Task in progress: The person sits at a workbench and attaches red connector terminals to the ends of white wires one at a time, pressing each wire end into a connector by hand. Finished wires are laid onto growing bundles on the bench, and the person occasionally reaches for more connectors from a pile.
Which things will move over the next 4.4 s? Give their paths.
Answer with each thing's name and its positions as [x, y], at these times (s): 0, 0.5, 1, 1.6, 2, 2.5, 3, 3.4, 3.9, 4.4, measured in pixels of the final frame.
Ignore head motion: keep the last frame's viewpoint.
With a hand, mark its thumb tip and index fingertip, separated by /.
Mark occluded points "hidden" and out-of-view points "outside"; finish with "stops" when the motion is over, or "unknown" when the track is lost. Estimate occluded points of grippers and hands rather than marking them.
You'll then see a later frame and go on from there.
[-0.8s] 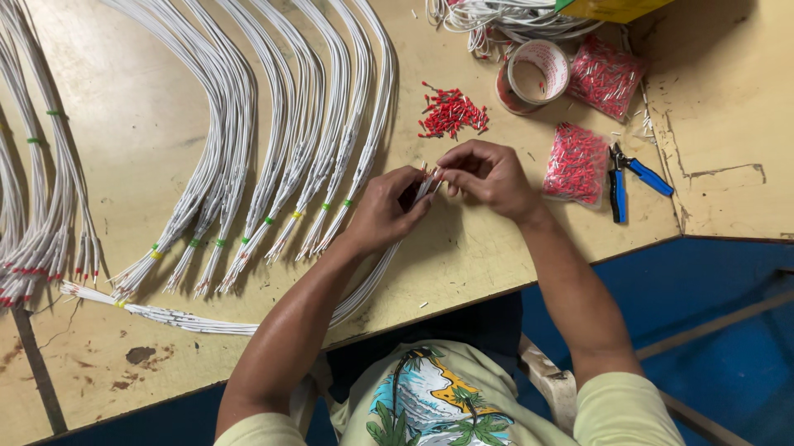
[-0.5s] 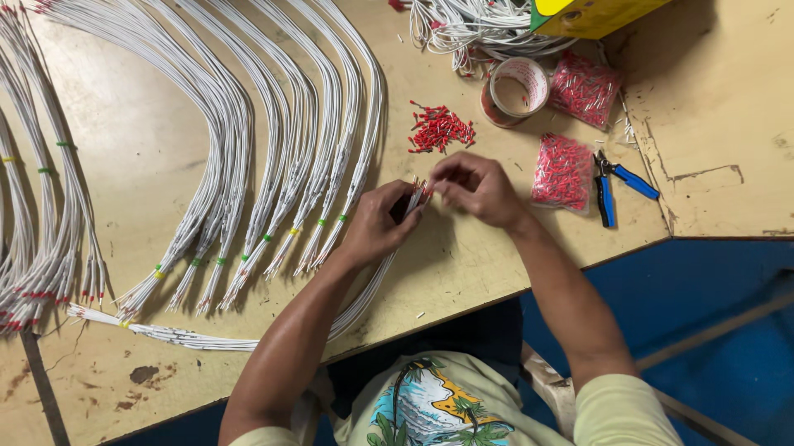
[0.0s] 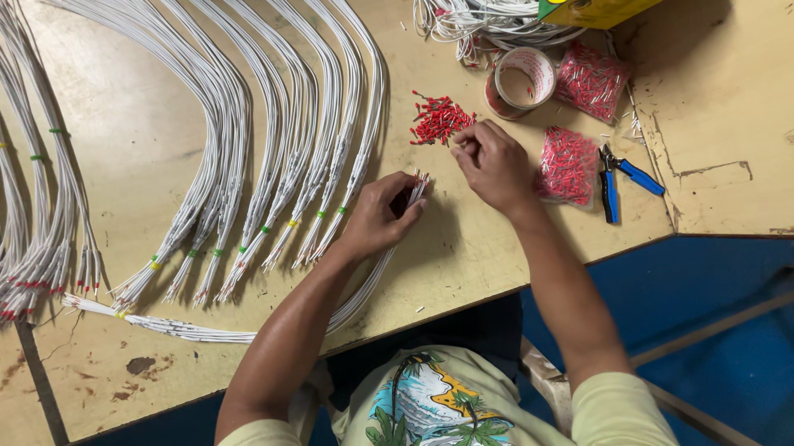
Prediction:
red connector terminal: hidden hidden hidden hidden hidden hidden hidden hidden [438, 147] [448, 170]
right hand: [455, 149]/[462, 142] [444, 144]/[456, 143] [445, 148]/[454, 144] [446, 168]/[440, 160] [444, 170]/[436, 165] [439, 177]/[433, 169] [458, 149]/[476, 148] [439, 158]/[441, 145] [437, 157]/[441, 152] [447, 167]/[450, 163]

